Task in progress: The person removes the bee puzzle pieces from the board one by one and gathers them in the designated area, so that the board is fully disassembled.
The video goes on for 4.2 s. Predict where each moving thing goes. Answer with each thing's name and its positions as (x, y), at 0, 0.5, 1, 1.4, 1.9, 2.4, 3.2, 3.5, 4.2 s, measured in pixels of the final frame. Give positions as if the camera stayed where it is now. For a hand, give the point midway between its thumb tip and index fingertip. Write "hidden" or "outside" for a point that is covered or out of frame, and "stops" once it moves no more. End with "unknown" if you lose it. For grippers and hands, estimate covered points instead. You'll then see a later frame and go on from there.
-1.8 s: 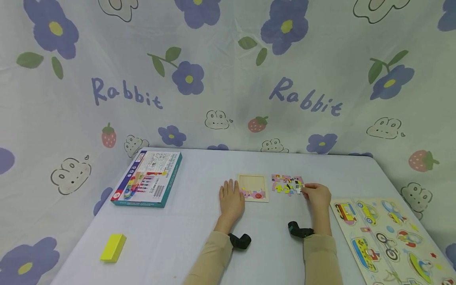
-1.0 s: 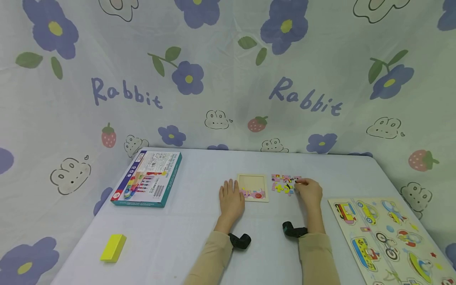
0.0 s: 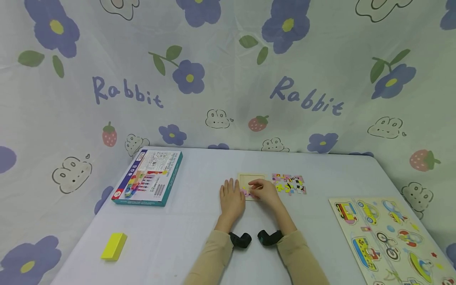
pink corner puzzle piece: (246, 193) (244, 192) (245, 192) (247, 191) (264, 190) (277, 197) stops
right hand: (246, 189) (239, 193) (241, 192) (245, 189) (263, 187) (275, 194) (278, 194) (270, 187) (250, 197)

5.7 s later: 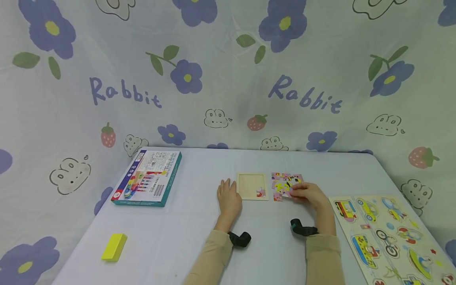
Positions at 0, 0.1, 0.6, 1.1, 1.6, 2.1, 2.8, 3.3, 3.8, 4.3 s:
corner puzzle piece with red flower: (261, 192) (261, 192) (261, 192) (261, 192) (261, 192) (261, 193) (262, 193) (268, 189) (300, 193) (303, 196)
right hand: (287, 192) (289, 195) (291, 196) (277, 189) (258, 193) (256, 195) (256, 196) (265, 186) (299, 192) (304, 196)

